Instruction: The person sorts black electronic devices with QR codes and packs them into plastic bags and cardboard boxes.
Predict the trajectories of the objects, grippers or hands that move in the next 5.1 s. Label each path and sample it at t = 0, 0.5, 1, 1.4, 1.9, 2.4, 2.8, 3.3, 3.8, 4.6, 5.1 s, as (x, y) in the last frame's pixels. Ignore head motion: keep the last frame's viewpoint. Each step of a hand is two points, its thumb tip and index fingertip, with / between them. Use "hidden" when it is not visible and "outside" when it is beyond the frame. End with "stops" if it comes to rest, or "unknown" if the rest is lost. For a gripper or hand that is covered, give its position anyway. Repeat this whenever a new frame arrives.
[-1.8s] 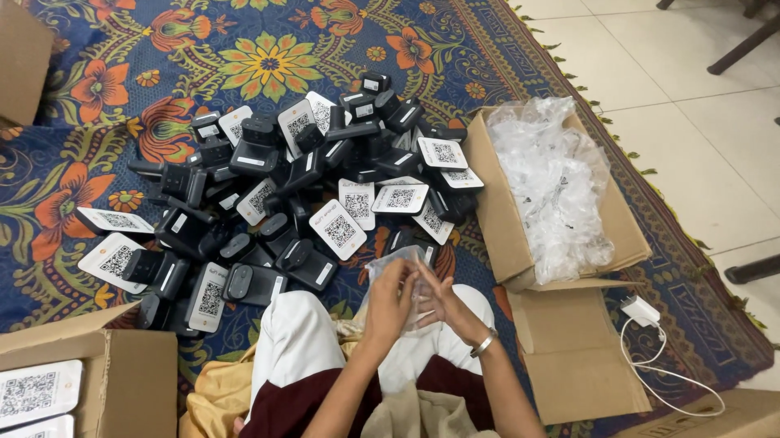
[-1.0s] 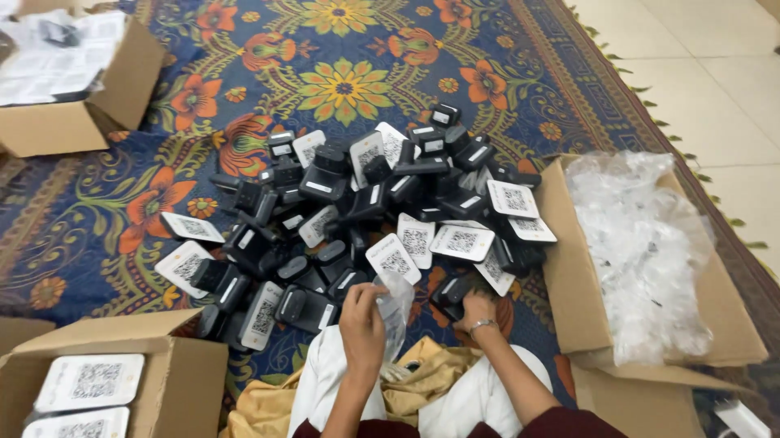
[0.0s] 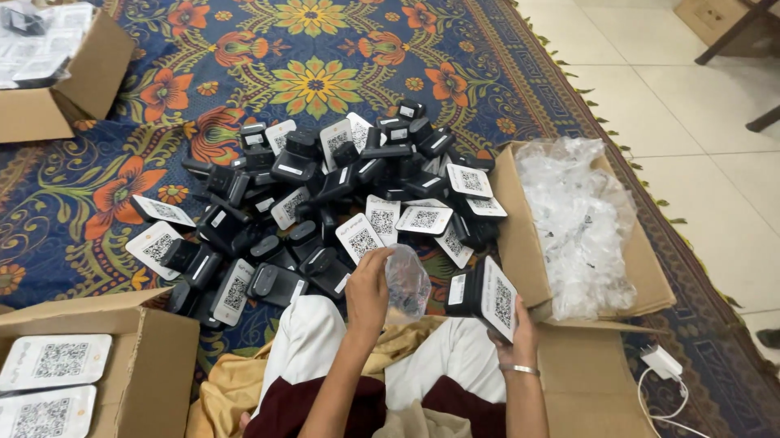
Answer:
black QR code device: (485, 297) (447, 302) (406, 286) (398, 284) (397, 291) (380, 291) (380, 291) (381, 292) (382, 290) (385, 292) (378, 264)
clear plastic bag: (406, 283) (415, 302) (396, 286) (398, 281) (396, 284) (386, 278) (387, 275) (384, 284) (384, 281) (386, 291) (378, 264)
left hand: (380, 265)/(389, 250) (409, 267)/(421, 251) (441, 298)/(453, 267) (427, 290)/(431, 257) (384, 266)/(388, 248) (363, 247)/(364, 244) (351, 253)/(343, 221) (369, 258)/(373, 254) (376, 251)/(376, 249) (399, 283)/(386, 272) (354, 265)/(354, 272)
right hand: (520, 298)/(504, 297) (498, 295)/(481, 291) (446, 301)/(447, 285) (420, 273)/(430, 273) (400, 262)/(393, 260) (422, 271)/(412, 263) (425, 249)/(432, 230) (404, 270)/(398, 264) (391, 254)/(387, 249) (421, 290)/(426, 288) (399, 288)/(413, 277)

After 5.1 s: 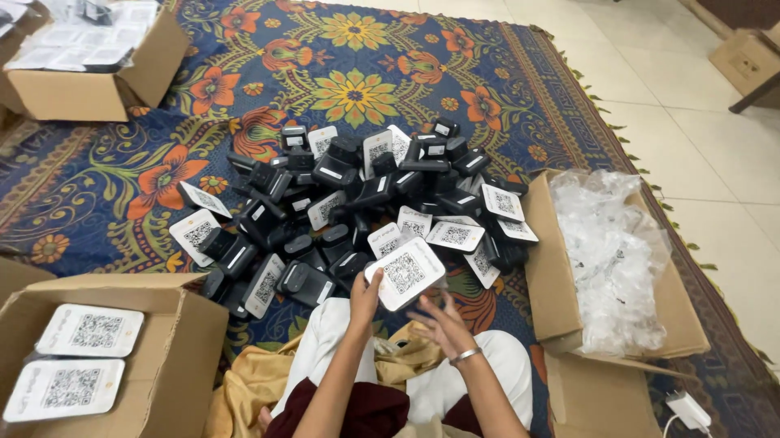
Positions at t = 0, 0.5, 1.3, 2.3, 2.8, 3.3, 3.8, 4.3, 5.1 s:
black QR code device: (405, 273) (274, 303) (142, 335) (135, 331) stops
clear plastic bag: (405, 273) (272, 301) (141, 336) (135, 331) stops
clear plastic bag: hidden hidden hidden hidden hidden (584, 269) (596, 272) (469, 287) (459, 290)
left hand: (380, 271)/(379, 278) (281, 336)/(272, 311) (174, 349)/(157, 349) (228, 255)/(219, 246) (501, 281)/(501, 269) (525, 294)/(525, 281) (480, 285)/(476, 278) (441, 279)/(439, 268) (387, 264)/(392, 260)
right hand: (425, 299)/(436, 290) (310, 319)/(309, 266) (200, 376)/(148, 362) (237, 359)/(219, 320) (523, 304)/(532, 289) (565, 270)/(579, 253) (596, 278)/(603, 271) (485, 302)/(500, 272) (511, 320)/(507, 304)

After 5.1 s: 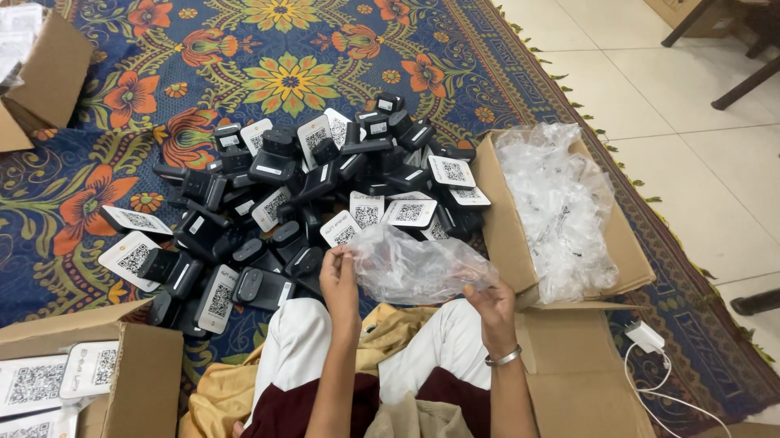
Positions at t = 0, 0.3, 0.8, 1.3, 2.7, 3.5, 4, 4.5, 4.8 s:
black QR code device: (408, 213) (408, 213) (408, 213) (408, 213) (408, 213) (408, 213) (408, 213) (412, 217) (411, 242)
clear plastic bag: (417, 266) (445, 275) (459, 303) (429, 292) (423, 275) (392, 276) (402, 277) (373, 267) (365, 260)
left hand: (344, 253)/(349, 248) (359, 259)/(358, 232) (433, 296)/(425, 287) (360, 251)/(351, 262) (347, 251)/(349, 265) (441, 284)/(419, 263) (387, 267)/(381, 259) (361, 253)/(359, 245) (351, 260)/(351, 243)
right hand: (468, 287)/(464, 272) (513, 276)/(484, 279) (521, 280)/(485, 272) (465, 285)/(457, 276) (482, 291)/(481, 253) (468, 288)/(439, 254) (459, 257)/(443, 259) (427, 214)/(440, 218) (431, 251)/(431, 249)

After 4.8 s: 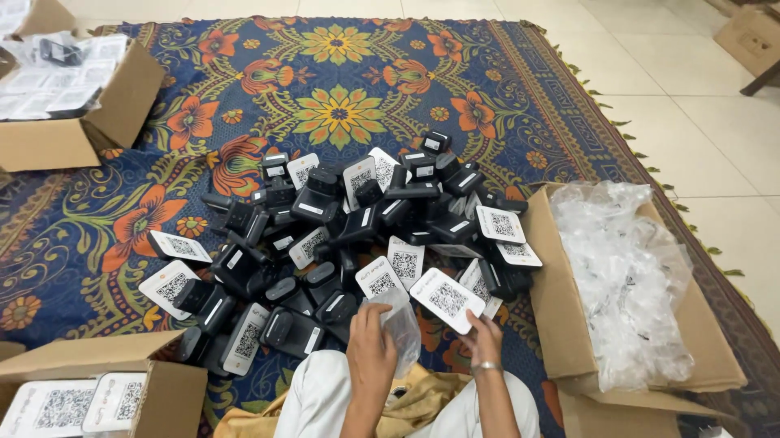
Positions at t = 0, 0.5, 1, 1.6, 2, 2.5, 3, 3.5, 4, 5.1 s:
black QR code device: (447, 299) (515, 309) (483, 353) (451, 363) (419, 343) (421, 348) (410, 354) (410, 354) (408, 359) (417, 364)
clear plastic bag: (400, 328) (419, 339) (442, 383) (408, 355) (422, 339) (421, 338) (416, 335) (421, 337) (412, 346) (420, 358)
left hand: (385, 330)/(387, 311) (399, 344)/(407, 313) (424, 350)/(447, 313) (431, 368)/(457, 328) (465, 382)/(490, 339) (403, 343)/(405, 313) (391, 300)/(394, 293) (374, 297)/(374, 272) (404, 312)/(401, 299) (432, 361)/(423, 335)
right hand: (469, 312)/(469, 308) (536, 349)/(528, 324) (520, 373)/(507, 344) (485, 375)/(480, 352) (445, 340)/(451, 331) (422, 323)/(408, 313) (457, 331)/(437, 322) (475, 291)/(482, 274) (428, 329)/(421, 320) (435, 334)/(440, 334)

